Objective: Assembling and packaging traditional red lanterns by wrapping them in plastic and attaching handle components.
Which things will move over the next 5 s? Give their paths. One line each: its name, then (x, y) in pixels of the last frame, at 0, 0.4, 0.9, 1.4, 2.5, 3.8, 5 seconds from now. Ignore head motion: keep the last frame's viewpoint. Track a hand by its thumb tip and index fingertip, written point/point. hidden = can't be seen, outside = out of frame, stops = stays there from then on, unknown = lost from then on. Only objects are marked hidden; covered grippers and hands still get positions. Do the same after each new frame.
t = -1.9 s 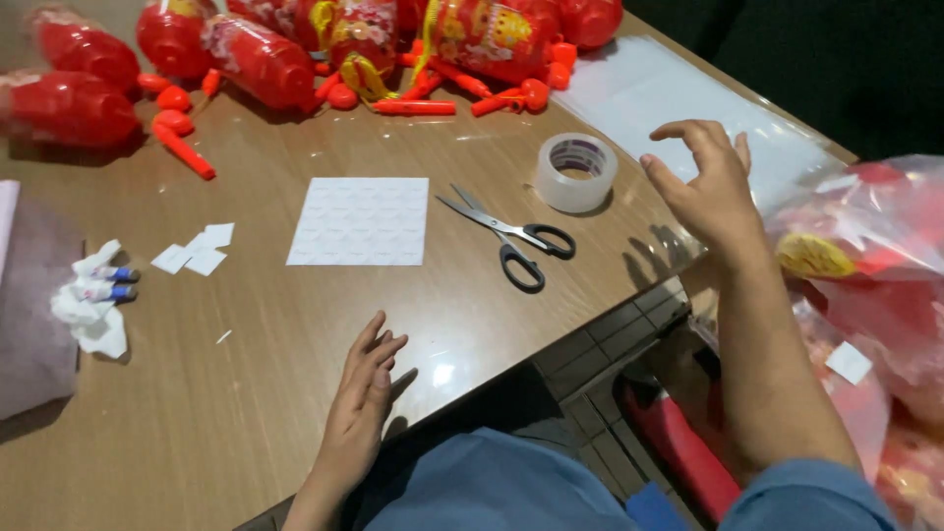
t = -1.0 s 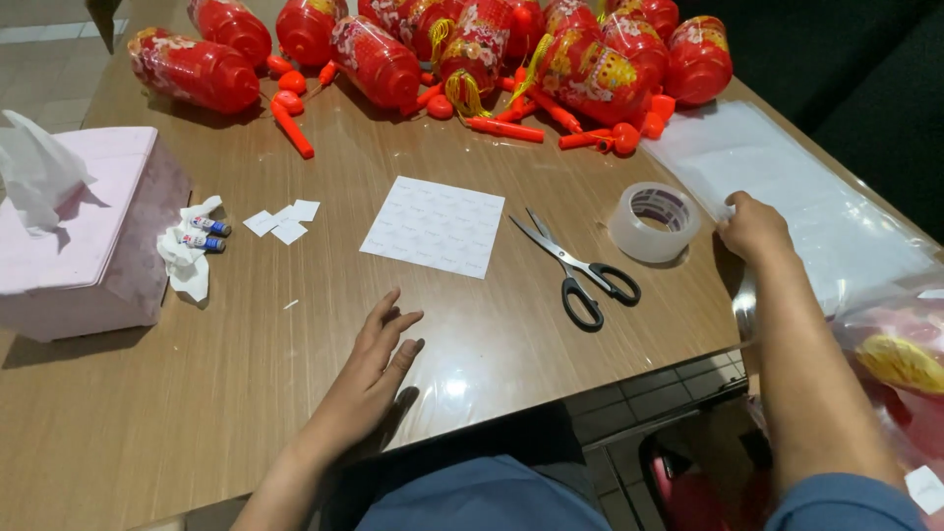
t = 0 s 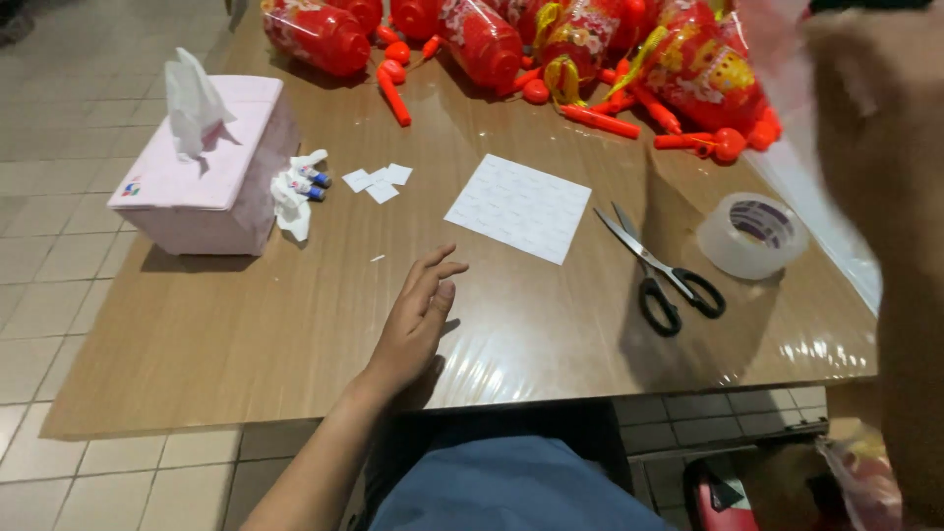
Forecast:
clear plastic bag: (697, 240) (499, 271) (498, 281) (482, 299) (442, 305) (447, 297) (447, 297)
red floral lantern: (417, 12) (417, 12) (417, 12) (417, 12) (417, 12) (417, 12) (369, 69)
red tube lantern handle: (394, 99) (394, 99) (394, 99) (394, 99) (394, 99) (419, 135) (482, 18)
left hand: (447, 284)/(467, 266) (286, 288)/(314, 263) (528, 426)/(538, 398) (520, 369)/(509, 329) (421, 340)/(397, 297) (480, 319)/(477, 316) (416, 222)/(421, 211)

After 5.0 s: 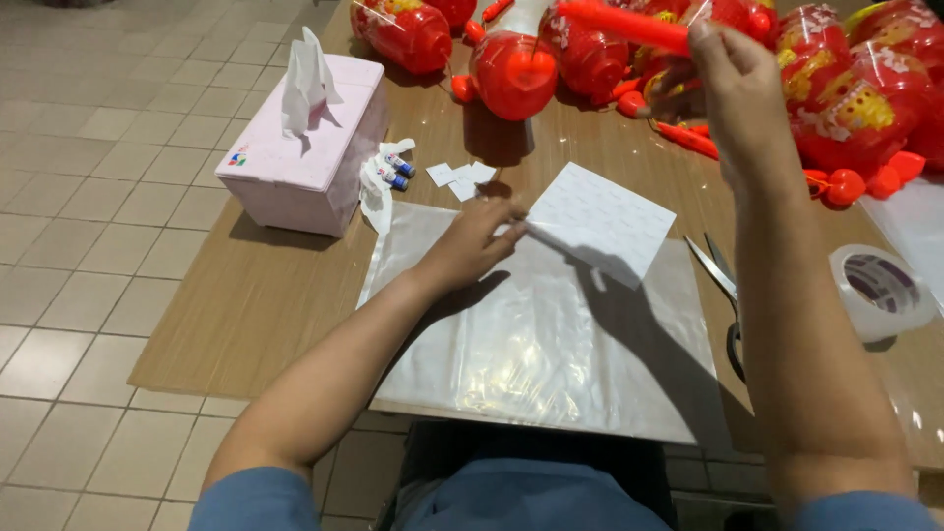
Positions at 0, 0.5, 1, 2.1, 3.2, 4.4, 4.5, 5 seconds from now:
red floral lantern: (513, 71) (510, 95) (535, 98) (508, 106) (508, 106) (508, 106) (508, 106) (540, 125)
red tube lantern handle: (642, 27) (552, 241) (599, 241) (554, 234) (550, 229) (611, 218) (625, 212) (606, 225)
small red handle cap on cord: hidden (518, 202) (555, 209) (526, 205) (515, 193) (514, 218) (528, 243) (506, 288)
left hand: (524, 228)/(526, 217) (521, 173)/(538, 188) (551, 190)/(581, 195) (536, 194)/(545, 205) (529, 186)/(535, 193) (524, 188)/(529, 206) (539, 216)/(546, 233) (540, 246)/(514, 279)
right hand: (699, 32)/(670, 60) (573, 266)/(564, 275) (579, 214)/(569, 253) (546, 239)/(539, 242) (555, 241)/(550, 254) (587, 225)/(608, 220) (599, 218)/(617, 213) (581, 233)/(592, 226)

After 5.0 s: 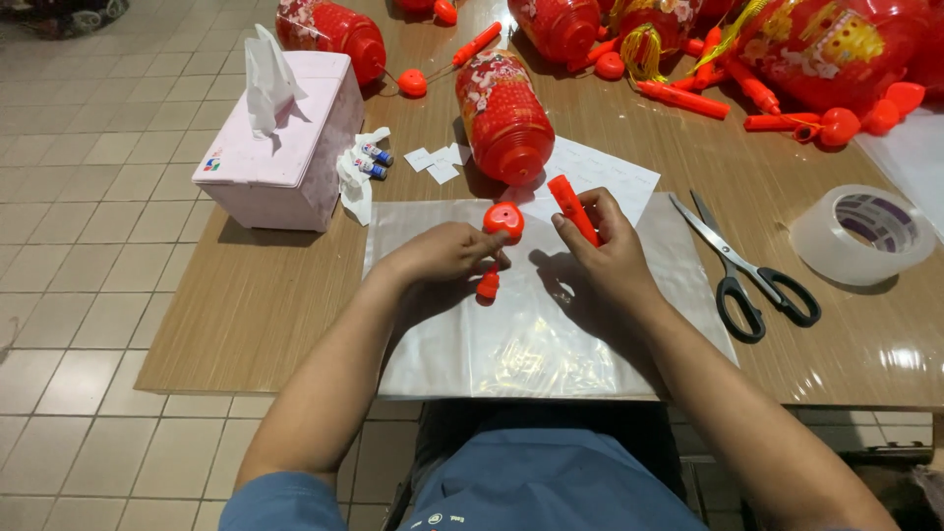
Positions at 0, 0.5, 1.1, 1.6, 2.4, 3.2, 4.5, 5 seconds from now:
red tube lantern handle: (574, 211) (560, 217) (557, 224) (546, 223) (551, 209) (554, 212) (536, 233) (557, 207)
blue and white battery: (370, 168) hidden hidden (495, 197) hidden hidden hidden hidden
blue and white battery: (378, 153) (378, 153) (378, 153) (378, 153) hidden (479, 163) (503, 213) (538, 176)
left hand: (516, 238)/(497, 273) (380, 188)/(386, 164) (475, 179)/(485, 163) (501, 203)/(505, 189) (394, 171)/(398, 147) (487, 173)/(494, 149) (511, 184)/(537, 164) (503, 227)/(520, 203)
right hand: (558, 221)/(570, 213) (545, 228)/(554, 220) (540, 235)/(548, 216) (533, 239)/(534, 214) (534, 237)/(531, 203) (549, 229)/(544, 204) (533, 253)/(529, 228) (557, 226)/(551, 204)

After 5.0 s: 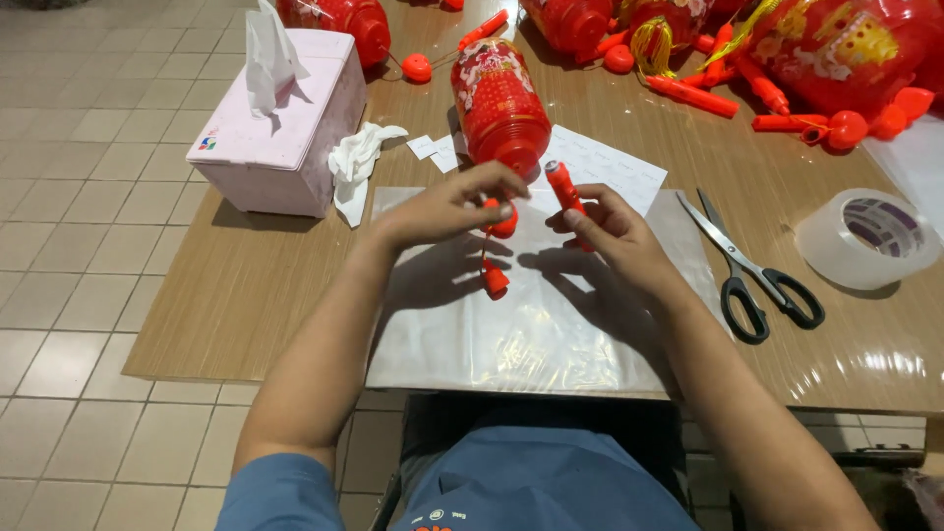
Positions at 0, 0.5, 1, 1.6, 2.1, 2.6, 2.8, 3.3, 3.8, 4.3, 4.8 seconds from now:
red tube lantern handle: (569, 202) (582, 214) (561, 231) (554, 233) (545, 240) (547, 237) (555, 241) (562, 243) (557, 247) (556, 255) (553, 254)
small red handle cap on cord: (494, 279) (506, 269) (502, 215) (510, 230) (507, 227) (510, 223) (512, 232) (510, 235) (511, 241) (512, 252) (507, 242)
blue and white battery: (553, 168) (570, 164) (524, 218) hidden hidden hidden hidden hidden hidden hidden hidden
left hand: (514, 221)/(532, 196) (507, 281)/(514, 266) (514, 229)/(518, 220) (520, 225)/(512, 247) (519, 247)/(522, 227) (527, 243)/(524, 225) (523, 242)/(512, 243) (517, 245)/(505, 243) (520, 249)/(508, 248) (513, 263)/(511, 255) (515, 263)/(519, 240)
right hand: (568, 221)/(562, 199) (595, 194)/(562, 196) (549, 247)/(544, 216) (554, 247)/(546, 220) (548, 250)/(535, 236) (551, 249)/(536, 234) (553, 254)/(543, 224) (561, 257)/(549, 228) (560, 261)/(544, 234) (553, 270)/(539, 243) (554, 279)/(561, 236)

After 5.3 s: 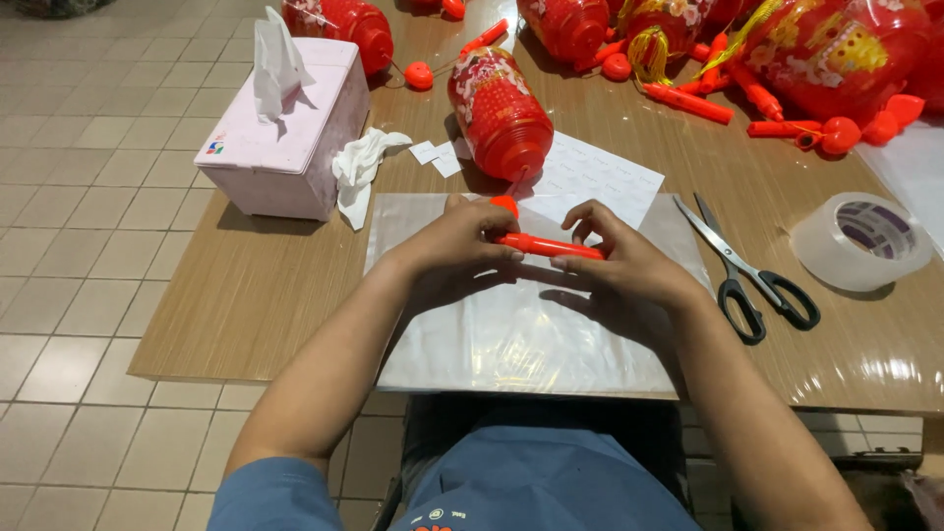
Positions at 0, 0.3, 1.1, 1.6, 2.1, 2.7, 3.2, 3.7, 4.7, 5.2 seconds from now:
red floral lantern: (500, 115) (500, 116) (497, 115) (504, 114) (507, 116) (512, 113) (515, 113) (513, 113) (528, 109) (529, 106)
red tube lantern handle: (558, 248) (554, 245) (562, 239) (556, 244) (556, 249) (565, 251) (557, 241) (563, 249) (565, 247) (574, 233)
small red handle cap on cord: (507, 239) (508, 239) (510, 233) (508, 232) (510, 235) (521, 233) (519, 228) (529, 224) (533, 222) (536, 187)
left hand: (518, 260)/(518, 241) (517, 257)/(518, 239) (520, 249)/(516, 239) (521, 248)/(516, 238) (524, 249)/(517, 238) (527, 251)/(524, 230) (531, 245)/(528, 223) (536, 241)/(540, 222) (528, 230)/(533, 220) (524, 196)/(515, 175)
right hand: (563, 263)/(562, 234) (566, 252)/(565, 248) (560, 261)/(560, 237) (552, 265)/(551, 240) (553, 267)/(550, 248) (565, 242)/(555, 267) (553, 250)/(540, 239) (556, 233)/(539, 260) (549, 239)/(531, 256) (556, 221)/(536, 246)

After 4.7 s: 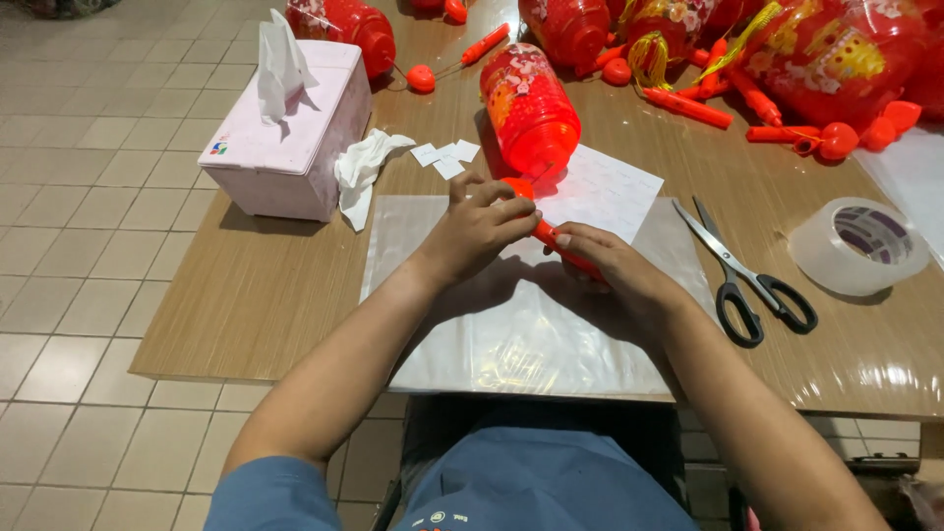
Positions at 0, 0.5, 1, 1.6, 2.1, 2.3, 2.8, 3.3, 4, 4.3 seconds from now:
red floral lantern: (528, 111) (528, 107) (517, 107) (525, 111) (525, 113) (526, 111) (510, 89) (523, 100) (548, 108) (534, 105)
small red handle cap on cord: (533, 223) (535, 188) (527, 209) (525, 209) (523, 208) (518, 214) stops
left hand: (527, 231)/(532, 220) (524, 197)/(515, 176) (558, 227)/(545, 248) (545, 218)/(539, 242) (524, 187)/(532, 211) (516, 181)/(533, 204) (491, 163)/(518, 168) (504, 173)/(518, 164) (543, 234)/(556, 221) (536, 221)/(547, 214)
right hand: (548, 239)/(529, 256) (555, 222)/(535, 247) (553, 228)/(543, 256) (546, 234)/(534, 253) (550, 241)/(531, 251) (539, 257)/(520, 253) (540, 279)/(521, 269) (540, 281)/(534, 268) (544, 237)/(551, 258) (545, 238)/(545, 258)

